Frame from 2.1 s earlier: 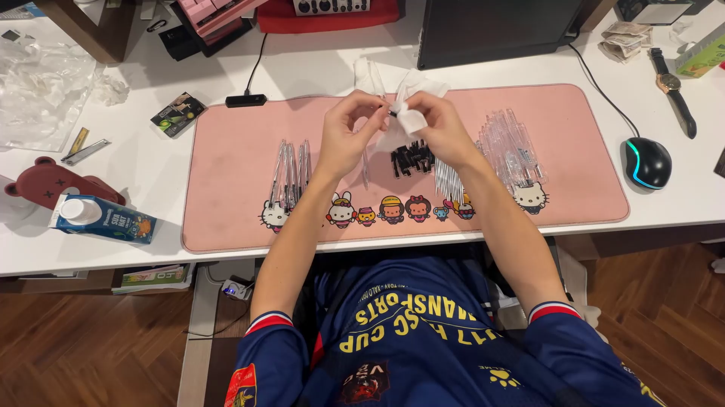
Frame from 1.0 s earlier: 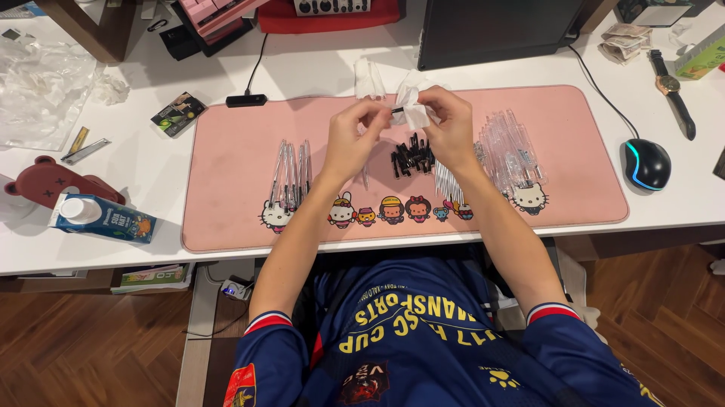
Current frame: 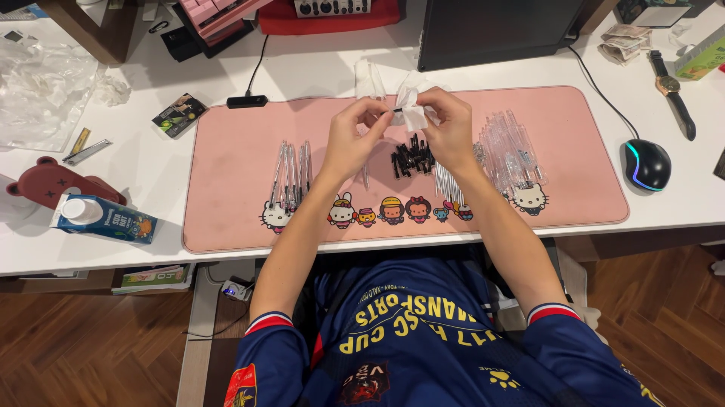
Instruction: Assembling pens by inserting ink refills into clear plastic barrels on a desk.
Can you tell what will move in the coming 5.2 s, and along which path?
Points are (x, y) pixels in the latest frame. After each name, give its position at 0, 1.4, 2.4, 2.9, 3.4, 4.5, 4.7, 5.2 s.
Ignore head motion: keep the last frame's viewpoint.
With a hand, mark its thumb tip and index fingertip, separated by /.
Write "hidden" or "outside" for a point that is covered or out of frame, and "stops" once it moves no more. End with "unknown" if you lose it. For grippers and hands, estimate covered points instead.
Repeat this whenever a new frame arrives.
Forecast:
white tissue wipe: (412, 107) (407, 103) (408, 102) (406, 104) (412, 102) (423, 88) (414, 97) (428, 101)
black pen insert: (397, 110) (377, 104) (393, 116) (395, 115) (395, 116) (381, 91) (383, 92) (396, 100)
left hand: (390, 114)/(390, 114) (379, 103)/(381, 100) (400, 124)/(391, 115) (397, 121)/(399, 114) (397, 123)/(391, 112) (372, 104)/(372, 106) (374, 104)/(373, 108) (385, 110)/(388, 111)
right hand: (407, 107)/(409, 103) (400, 114)/(404, 108) (402, 110)/(404, 97) (400, 109)/(402, 98) (400, 113)/(401, 107) (437, 65)/(432, 61) (411, 99)/(409, 74) (387, 116)/(385, 105)

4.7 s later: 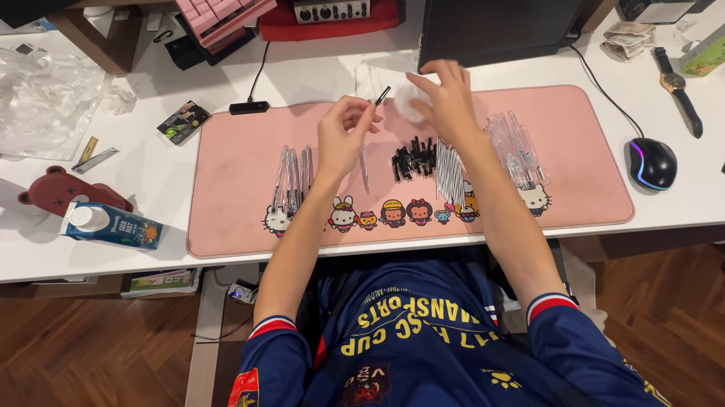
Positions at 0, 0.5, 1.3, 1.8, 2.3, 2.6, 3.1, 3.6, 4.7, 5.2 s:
black pen insert: (382, 96) (395, 103) (425, 76) (426, 74) (448, 66) (430, 80) (426, 91) (430, 97) (409, 111) (413, 99)
clear pen barrel: (364, 166) (364, 166) (362, 162) (368, 137) (388, 136) (391, 138) (395, 138) (404, 140) (394, 139) (402, 128)
left hand: (372, 108)/(372, 112) (384, 113)/(388, 114) (373, 141)/(351, 149) (376, 118)/(373, 132) (391, 130)/(393, 132) (394, 134)/(396, 136) (397, 138)/(398, 139) (400, 141)/(402, 142) (398, 136)/(399, 135) (401, 139)/(404, 142)
right hand: (411, 101)/(408, 77) (386, 119)/(384, 108) (432, 77)/(428, 90) (442, 74)/(433, 66) (458, 65)/(453, 64) (447, 73)/(442, 60) (443, 76)/(442, 79) (441, 78)/(440, 81) (414, 97)/(412, 98) (414, 94)/(415, 83)

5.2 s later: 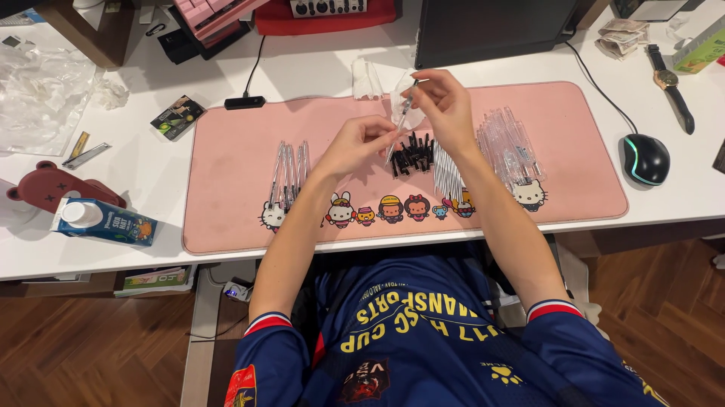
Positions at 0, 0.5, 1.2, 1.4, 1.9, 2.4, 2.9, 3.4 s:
black pen insert: (410, 94) (407, 92) (415, 87) (425, 85) (397, 101) (361, 165) (337, 99) hidden
clear pen barrel: (400, 122) (397, 126) (402, 113) (398, 99) (364, 91) (380, 140) (371, 99) (385, 120)
left hand: (398, 135)/(401, 137) (396, 133)/(399, 135) (399, 138)/(397, 128) (384, 116)/(383, 106) (360, 95)/(358, 82) (390, 124)/(398, 125) (365, 106)/(371, 94) (387, 120)/(399, 116)
right hand: (411, 89)/(412, 78) (400, 104)/(406, 81) (403, 98)/(415, 76) (410, 88)/(421, 81) (398, 104)/(397, 98) (407, 100)/(401, 97) (416, 95)/(418, 93) (413, 101)/(400, 90)

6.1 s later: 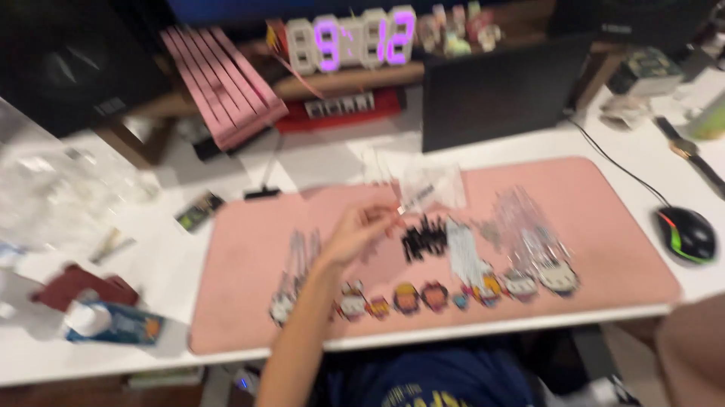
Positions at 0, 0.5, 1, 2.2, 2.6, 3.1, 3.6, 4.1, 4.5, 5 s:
black pen insert: (424, 192) (420, 195) (419, 193) (327, 193) hidden hidden hidden hidden hidden hidden
clear pen barrel: (407, 205) (402, 210) (401, 208) (315, 207) (268, 253) hidden hidden hidden hidden hidden
clear pen barrel: hidden hidden hidden hidden hidden hidden hidden (551, 172) (456, 157) (396, 197)
left hand: (395, 217)/(400, 206) (392, 220)/(398, 208) (392, 218)/(397, 210) (314, 226)/(315, 213) (259, 258)/(270, 255) (269, 267)/(277, 261) (361, 238)/(366, 235) (402, 230)/(404, 228) (398, 209)/(400, 202) (389, 214)/(386, 205)

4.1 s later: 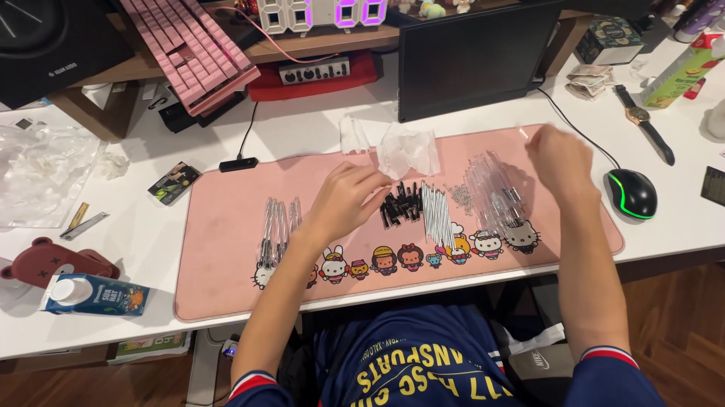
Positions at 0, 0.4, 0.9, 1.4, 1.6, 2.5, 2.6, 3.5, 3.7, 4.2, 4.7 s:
white tissue wipe: (408, 153) (408, 153) (408, 153) (408, 153) (408, 153) (392, 160) (390, 155) (351, 159) (341, 164) (364, 160) (378, 157)
clear pen barrel: (524, 135) (437, 117) (379, 158) (380, 160) (383, 166) (356, 141) (357, 141) (358, 161) (359, 152) (386, 147) (396, 135)
left hand: (386, 189)/(388, 186) (382, 168)/(384, 161) (373, 175)/(369, 166) (368, 174)/(369, 167) (374, 183)/(379, 180) (347, 163)/(352, 162) (347, 163)/(353, 162) (368, 176)/(374, 175) (365, 176)/(372, 176) (378, 182)/(378, 178) (375, 181)/(379, 171)
right hand: (533, 150)/(540, 146) (431, 125)/(434, 114) (387, 154)/(388, 147) (397, 146)/(396, 141) (392, 150)/(392, 147) (409, 169)/(405, 154) (410, 160)/(407, 153) (385, 152)/(382, 153) (378, 160)/(370, 159) (379, 155)/(378, 155) (383, 155)/(379, 148)

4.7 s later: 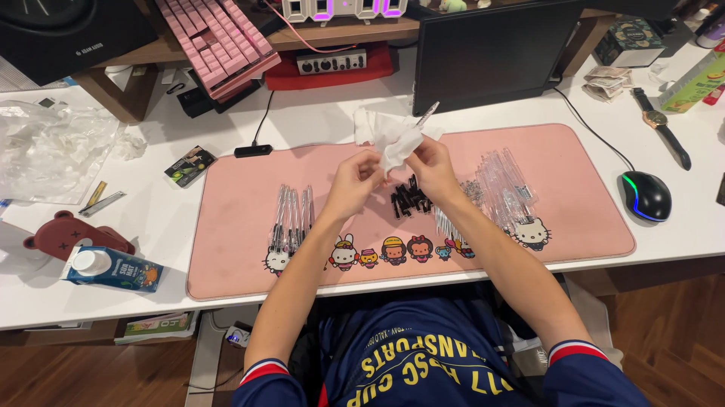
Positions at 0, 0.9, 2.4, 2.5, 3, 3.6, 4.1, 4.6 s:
white tissue wipe: (400, 144) (407, 141) (429, 126) (434, 123) (405, 151) (385, 168) (410, 137) (409, 129)
clear pen barrel: (412, 128) (410, 135) (388, 136) (384, 141) (374, 161) (372, 148) (411, 145) (411, 147)
left hand: (389, 172)/(394, 162) (381, 158)/(393, 166) (366, 143)/(365, 137) (348, 134)/(353, 132) (376, 151)/(370, 141) (382, 151)/(369, 149) (407, 174)/(397, 174) (395, 168)/(401, 170)
right hand: (398, 148)/(395, 141) (407, 146)/(404, 133) (426, 133)/(428, 117) (431, 133)/(433, 116) (417, 152)/(405, 136) (392, 175)/(383, 153) (413, 138)/(420, 128) (423, 132)/(427, 123)

